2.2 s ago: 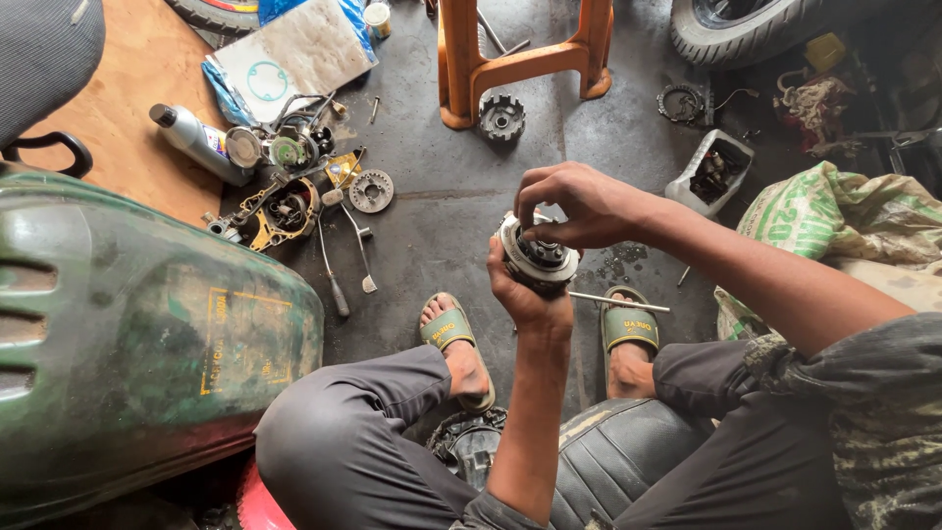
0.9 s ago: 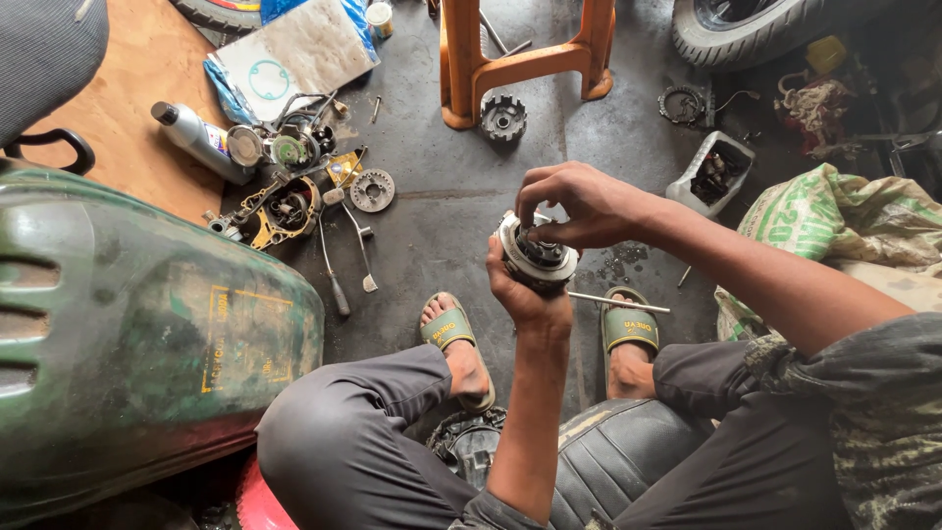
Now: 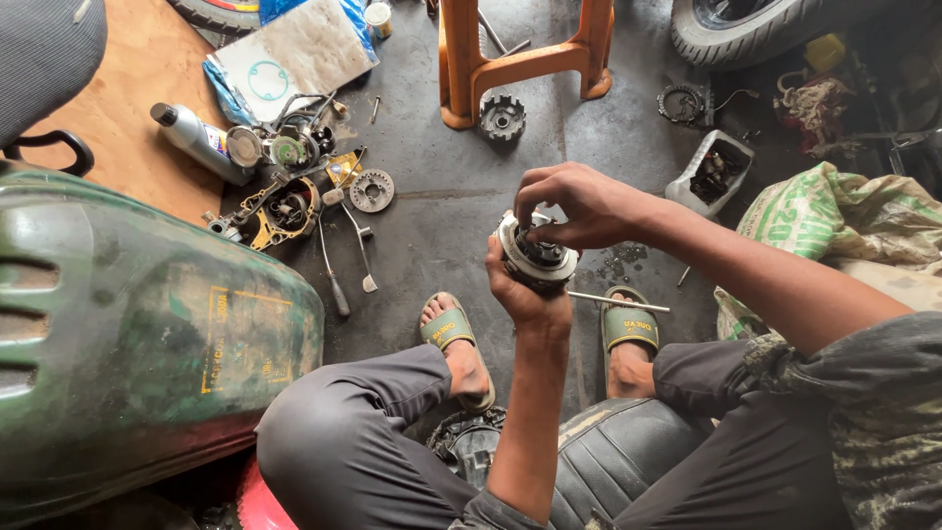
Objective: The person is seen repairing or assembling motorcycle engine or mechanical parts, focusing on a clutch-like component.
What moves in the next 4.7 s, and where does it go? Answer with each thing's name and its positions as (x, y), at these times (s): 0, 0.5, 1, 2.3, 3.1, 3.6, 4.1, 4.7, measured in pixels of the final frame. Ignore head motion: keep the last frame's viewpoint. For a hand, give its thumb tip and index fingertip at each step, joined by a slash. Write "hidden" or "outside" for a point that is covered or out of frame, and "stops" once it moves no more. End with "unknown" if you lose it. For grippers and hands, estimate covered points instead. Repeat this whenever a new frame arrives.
T-handle socket wrench: (596, 297) (596, 297) (596, 297) (596, 297) (596, 297) (596, 297) (586, 295) (602, 105)
left hand: (489, 243)/(515, 216) (489, 242)/(516, 213) (491, 243)/(519, 216) (487, 241)/(517, 213) (487, 239)/(510, 208) (483, 241)/(508, 206) (470, 241)/(493, 208) (479, 233)/(501, 201)
right hand: (529, 244)/(529, 227) (533, 246)/(525, 229) (537, 243)/(526, 227) (528, 243)/(529, 224) (560, 176)/(566, 171) (561, 292)/(572, 280) (568, 290)/(573, 289) outside/(680, 16)

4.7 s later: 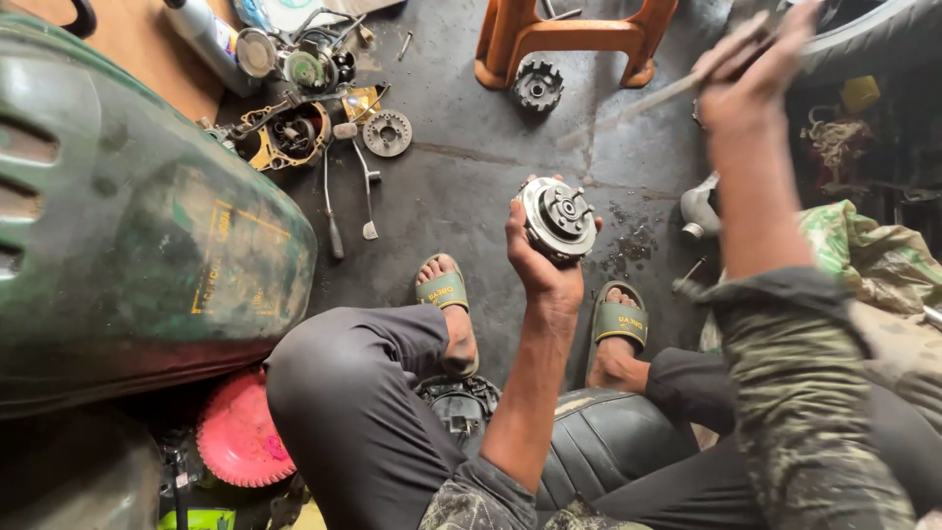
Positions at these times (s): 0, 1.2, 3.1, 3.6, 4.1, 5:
T-handle socket wrench: (670, 91) hidden hidden hidden (688, 151) (687, 149)

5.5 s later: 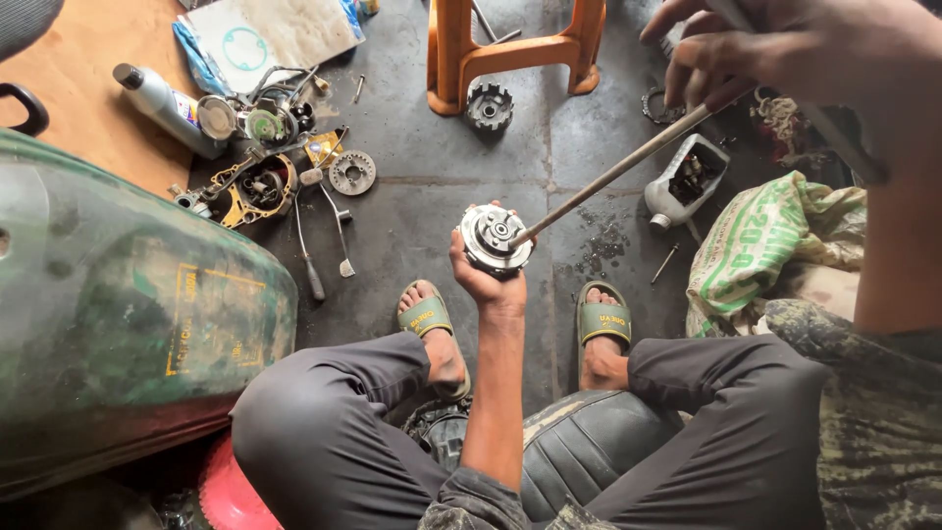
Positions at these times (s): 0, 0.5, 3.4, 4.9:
T-handle socket wrench: (636, 158) (602, 149) hidden hidden
left hand: (452, 235)/(473, 204) (464, 237)/(491, 210) (461, 231)/(488, 195) (472, 231)/(489, 196)
right hand: (682, 50)/(657, 38) (657, 10)/(670, 22) unknown

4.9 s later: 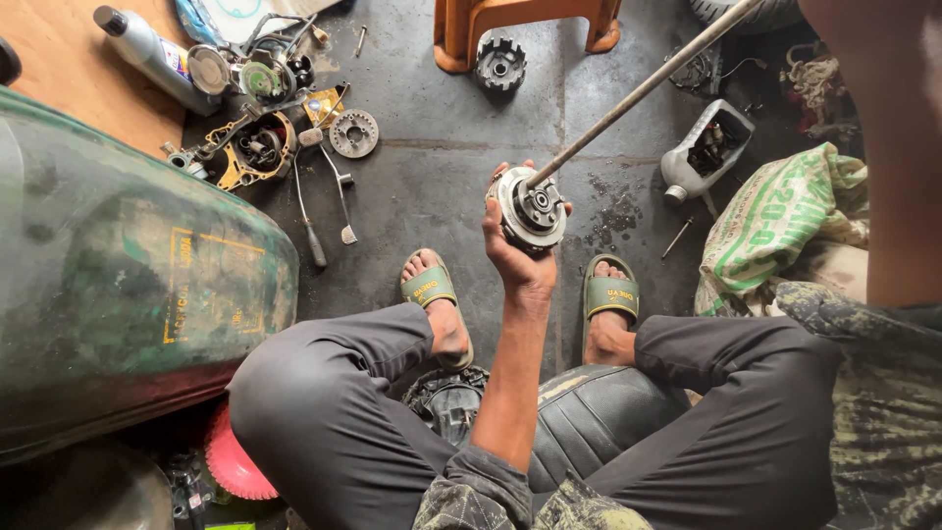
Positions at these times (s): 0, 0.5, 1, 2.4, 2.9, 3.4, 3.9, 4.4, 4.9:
round metal clutch assembly: (530, 208) (524, 208) (526, 209) (520, 204) (529, 206) (537, 210) (549, 211) stops
T-handle socket wrench: hidden (593, 86) hidden (609, 147) (586, 265) stops
left hand: (487, 203)/(505, 166) (476, 206)/(499, 170) (481, 199)/(505, 168) (471, 198)/(499, 160) (478, 202)/(506, 163) (491, 202)/(517, 164) (500, 202)/(529, 168) stops

